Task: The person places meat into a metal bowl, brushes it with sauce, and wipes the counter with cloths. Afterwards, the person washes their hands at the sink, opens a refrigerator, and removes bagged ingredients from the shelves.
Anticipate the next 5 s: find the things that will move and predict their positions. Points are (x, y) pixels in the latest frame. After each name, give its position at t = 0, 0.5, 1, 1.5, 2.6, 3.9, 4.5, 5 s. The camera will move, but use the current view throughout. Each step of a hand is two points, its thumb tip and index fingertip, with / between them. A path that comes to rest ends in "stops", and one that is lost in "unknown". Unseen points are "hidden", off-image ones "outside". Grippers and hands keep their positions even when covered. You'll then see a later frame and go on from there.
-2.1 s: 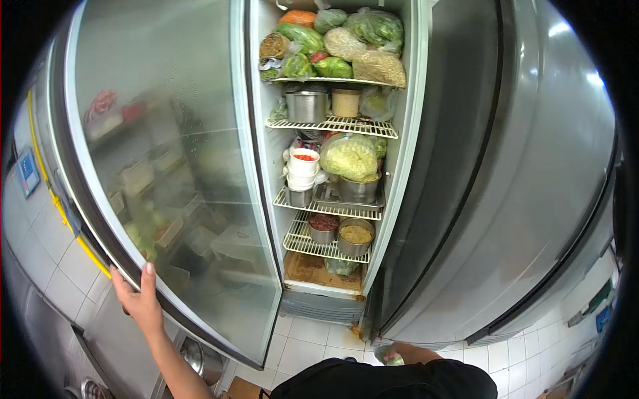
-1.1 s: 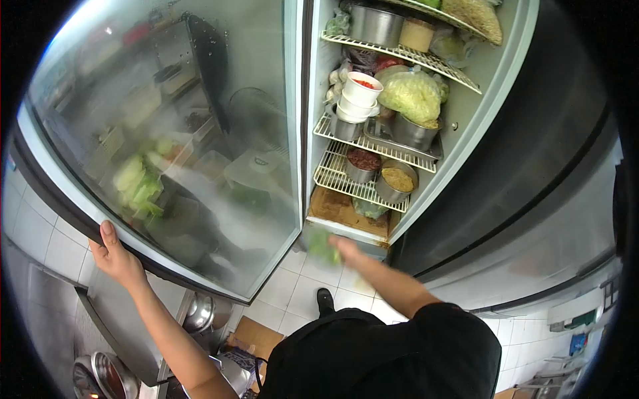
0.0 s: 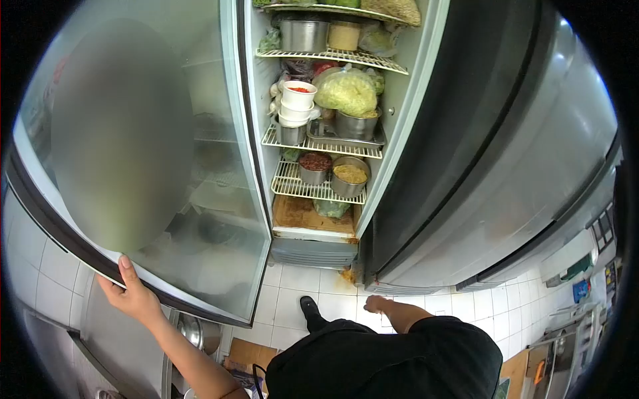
glass refrigerator door: (165, 170) (179, 161) (196, 148) (196, 135) (163, 130) (226, 148) (335, 127) (335, 127)
left hand: (120, 255)/(111, 251) (171, 272)/(150, 269) (225, 281)/(188, 277) (252, 283)/(221, 276) (274, 283)/(247, 278) (375, 240)/(351, 237) (314, 346)/(307, 351) (251, 312)/(237, 312)
right hand: (366, 305)/(372, 306) (353, 307)/(356, 306) (361, 317)/(370, 320) (362, 317)/(367, 319) (375, 314)/(378, 317) (399, 302)/(405, 305) (376, 296)/(381, 298) (410, 188)/(406, 188)

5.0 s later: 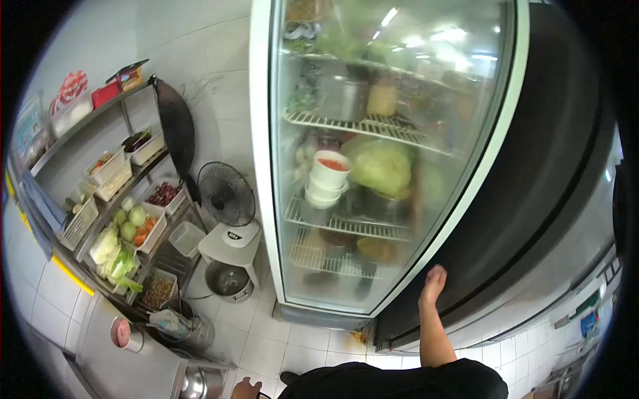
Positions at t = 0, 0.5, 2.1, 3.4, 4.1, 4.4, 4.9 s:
glass refrigerator door: (369, 165) (357, 184) (140, 164) stops
left hand: (262, 380)/(247, 377) (343, 360)/(330, 353) (271, 360)/(277, 359) (326, 201)/(289, 178) (327, 199)/(295, 169) (343, 105)/(331, 77) (332, 17)/(341, 0)
right hand: (435, 268)/(431, 267) (446, 223)/(435, 223) (368, 259)/(376, 233) (329, 171)/(344, 156) (351, 167)/(350, 147) (360, 31)/(371, 31) (358, 22)/(373, 17)

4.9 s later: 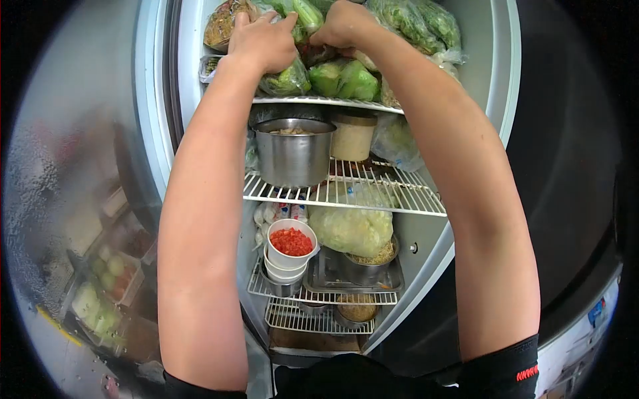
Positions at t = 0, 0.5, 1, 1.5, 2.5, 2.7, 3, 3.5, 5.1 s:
small bag of red chilies: (318, 52) (421, 34) (322, 151) (321, 18) hidden hidden hidden (278, 20) (280, 24)
bag of green peppers: (287, 78) (287, 78) (287, 78) (287, 78) hidden hidden (298, 66) (289, 73) hidden
long bag of leafy greens: (303, 15) (293, 15) (313, 2) (309, 16) hidden hidden (303, 1) (308, 17) (307, 12)
left hand: (280, 39)/(292, 13) (283, 46)/(291, 23) (321, 114)/(320, 102) (302, 30)/(307, 4) unknown
right hand: (316, 41)/(339, 31) (447, 30)/(445, 34) (379, 155)/(374, 141) (349, 39)/(346, 36) unknown

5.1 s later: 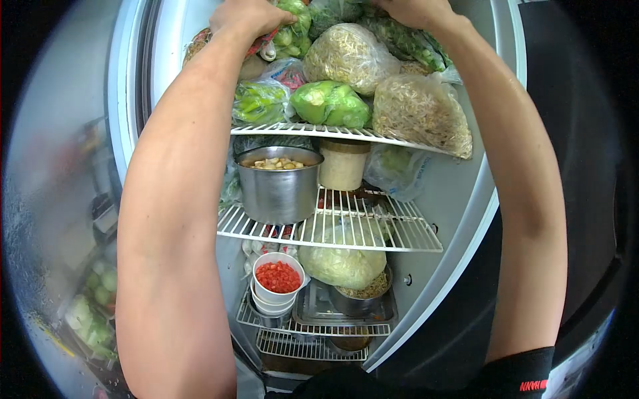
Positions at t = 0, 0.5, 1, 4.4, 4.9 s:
bag of green peppers: hidden hidden (373, 218) hidden (415, 197)
long bag of leafy greens: (291, 30) (286, 44) (290, 46) hidden hidden
right hand: outside outside (412, 226)/(401, 199) unknown

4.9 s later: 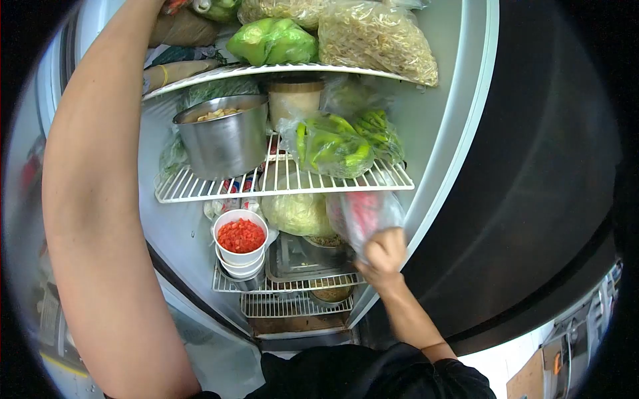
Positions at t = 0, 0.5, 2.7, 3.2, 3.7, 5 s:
small bag of red chilies: hidden hidden hidden hidden (178, 14) outside
large bag of red chilies: hidden (354, 220) (354, 220) (354, 220) (354, 220) outside
bag of green peppers: (377, 137) (377, 137) hidden hidden (208, 53) hidden
bag of green peppers: (329, 146) hidden (221, 56) hidden hidden hidden

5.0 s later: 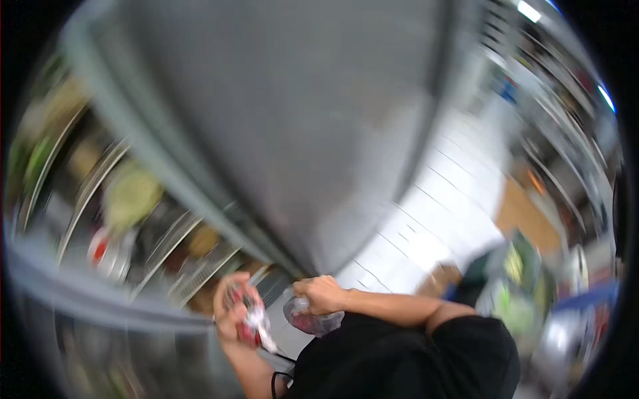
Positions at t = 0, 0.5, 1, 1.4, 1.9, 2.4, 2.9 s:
small bag of red chilies: (248, 314) (386, 254) (436, 225) (482, 203) (536, 176) (551, 178) (561, 198)
large bag of red chilies: (312, 313) (447, 281) (574, 349) (569, 313) stops
left hand: (243, 308)/(245, 276) (352, 300)/(348, 304) (443, 217)/(440, 219) (490, 193)/(488, 197) (542, 171)/(540, 176) (490, 164)/(486, 163) (504, 165)/(500, 166)
right hand: (297, 309)/(302, 289) (475, 276)/(474, 278) (585, 325)/(583, 328) (580, 298)/(580, 303) (543, 179)/(542, 184) (556, 183)/(554, 183) (563, 197)/(562, 199)

